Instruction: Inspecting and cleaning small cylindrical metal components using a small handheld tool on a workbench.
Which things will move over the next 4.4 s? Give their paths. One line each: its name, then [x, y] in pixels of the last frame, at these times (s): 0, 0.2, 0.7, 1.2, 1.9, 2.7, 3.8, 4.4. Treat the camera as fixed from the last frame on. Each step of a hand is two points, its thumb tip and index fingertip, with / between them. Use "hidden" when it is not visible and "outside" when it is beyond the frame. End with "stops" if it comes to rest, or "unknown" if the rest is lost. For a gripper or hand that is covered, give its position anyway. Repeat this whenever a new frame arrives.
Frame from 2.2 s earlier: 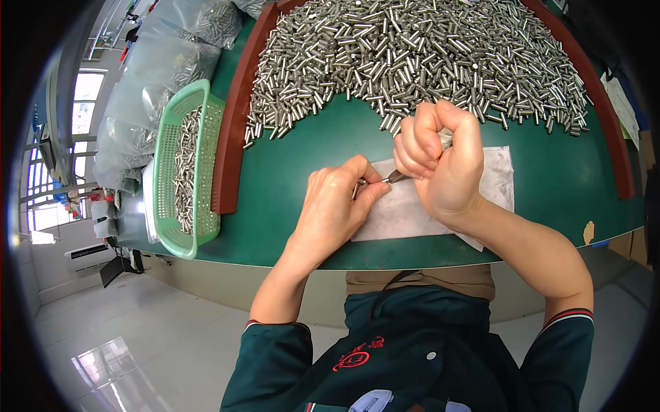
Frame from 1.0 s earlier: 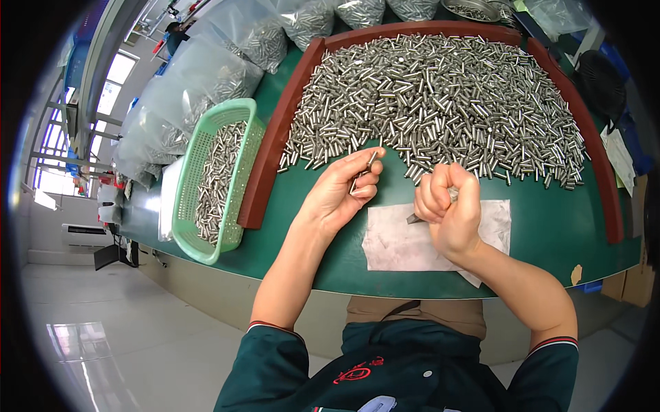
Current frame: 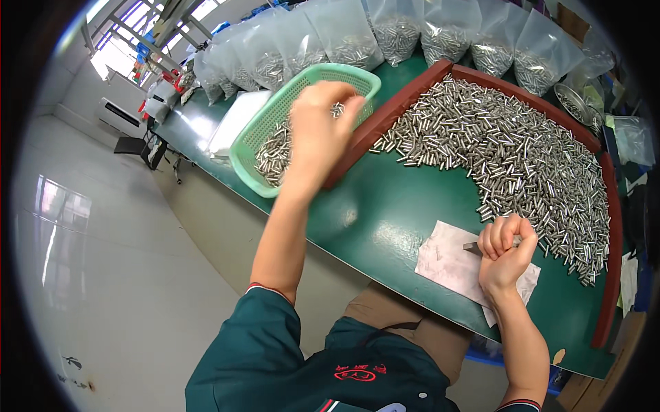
small metal scraper tool with wrapped handle: [492, 244] [485, 246] hidden hidden hidden [508, 241] [504, 242] [502, 238]
small steel pin: hidden hidden hidden hidden [468, 192] [467, 240] [467, 240] [468, 197]
left hand: [358, 103]/[351, 98] [461, 149]/[457, 144] [467, 207]/[464, 200] [462, 196]/[462, 193] [466, 192]/[468, 192] [459, 240]/[461, 234] [460, 238]/[461, 234] [468, 191]/[472, 196]
right hand: [523, 216]/[506, 245] [511, 223]/[496, 250] [495, 246]/[479, 275] [497, 245]/[480, 272] [492, 243]/[479, 269] [534, 216]/[519, 240] [522, 220]/[503, 244] [523, 217]/[511, 241]

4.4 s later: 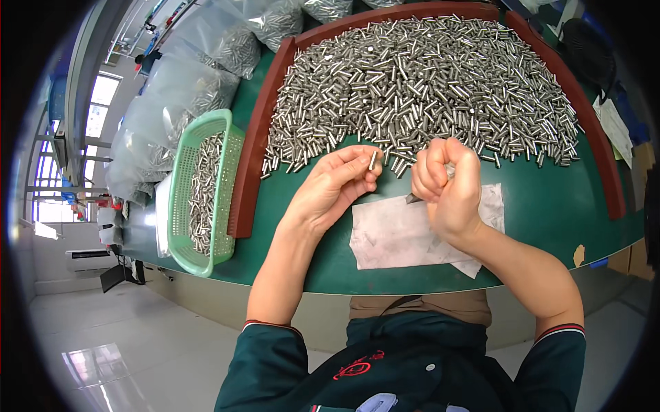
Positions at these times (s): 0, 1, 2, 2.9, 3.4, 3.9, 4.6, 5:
small steel pin: hidden hidden [377, 154] [401, 202] [401, 199] [373, 168] [378, 167] [367, 154]
left hand: [366, 156]/[378, 155] [380, 161]/[372, 161] [373, 153]/[381, 156] [395, 206]/[385, 204] [395, 205]/[385, 204] [366, 160]/[369, 167] [374, 169]/[371, 165] [360, 151]/[367, 149]

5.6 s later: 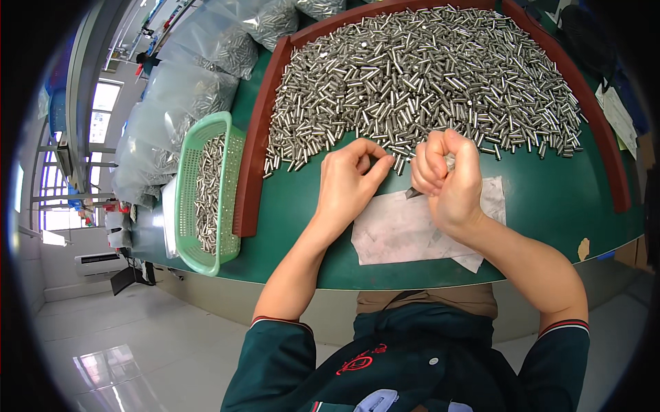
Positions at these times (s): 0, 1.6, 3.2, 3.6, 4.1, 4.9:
small steel pin: hidden hidden [374, 138] [377, 140] [395, 196] [397, 196]
left hand: [382, 160]/[375, 160] [347, 137]/[359, 147] [373, 142]/[370, 140] [371, 144]/[377, 144] [393, 202]/[381, 197] [392, 201]/[380, 201]

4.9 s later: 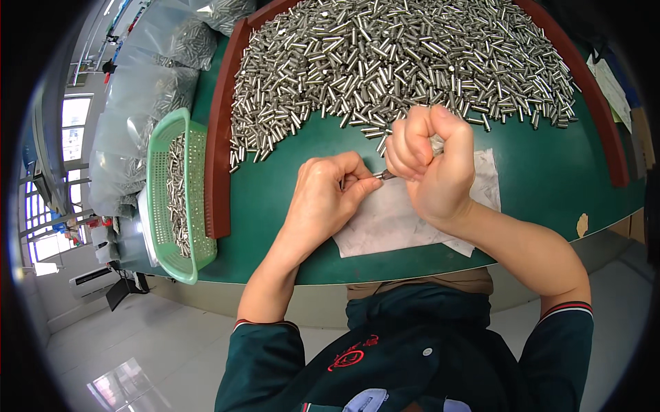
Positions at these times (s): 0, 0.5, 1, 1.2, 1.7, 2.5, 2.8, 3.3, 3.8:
small steel pin: [376, 176] [379, 172] [338, 138] [335, 138] hidden hidden hidden hidden hidden
small steel pin: hidden hidden hidden hidden hidden [332, 122] [329, 124] [378, 166] [379, 170]
left hand: [371, 183]/[357, 184] [372, 178]/[357, 180] [328, 130]/[346, 125] [326, 128]/[342, 127] [346, 127]/[336, 124] [325, 119]/[341, 120] [321, 120]/[337, 122] [364, 173]/[359, 170] [366, 178]/[360, 169]
right hand: [429, 110]/[428, 155] [409, 115]/[411, 162] [411, 121]/[419, 162] [414, 116]/[422, 158] unknown

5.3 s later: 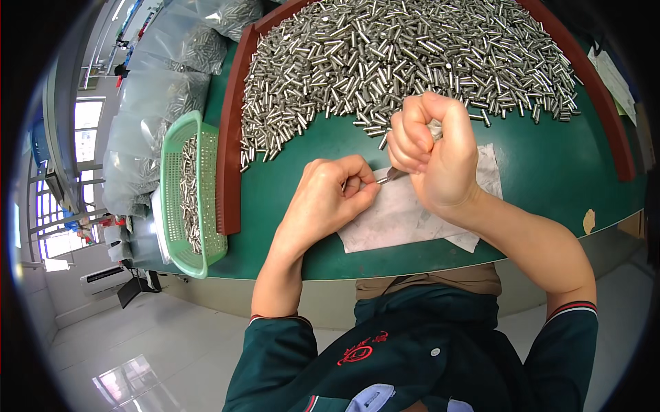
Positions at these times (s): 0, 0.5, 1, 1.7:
left hand: [368, 189]/[362, 188] [369, 189]/[363, 189] [367, 176]/[359, 175] [344, 117]/[335, 115]

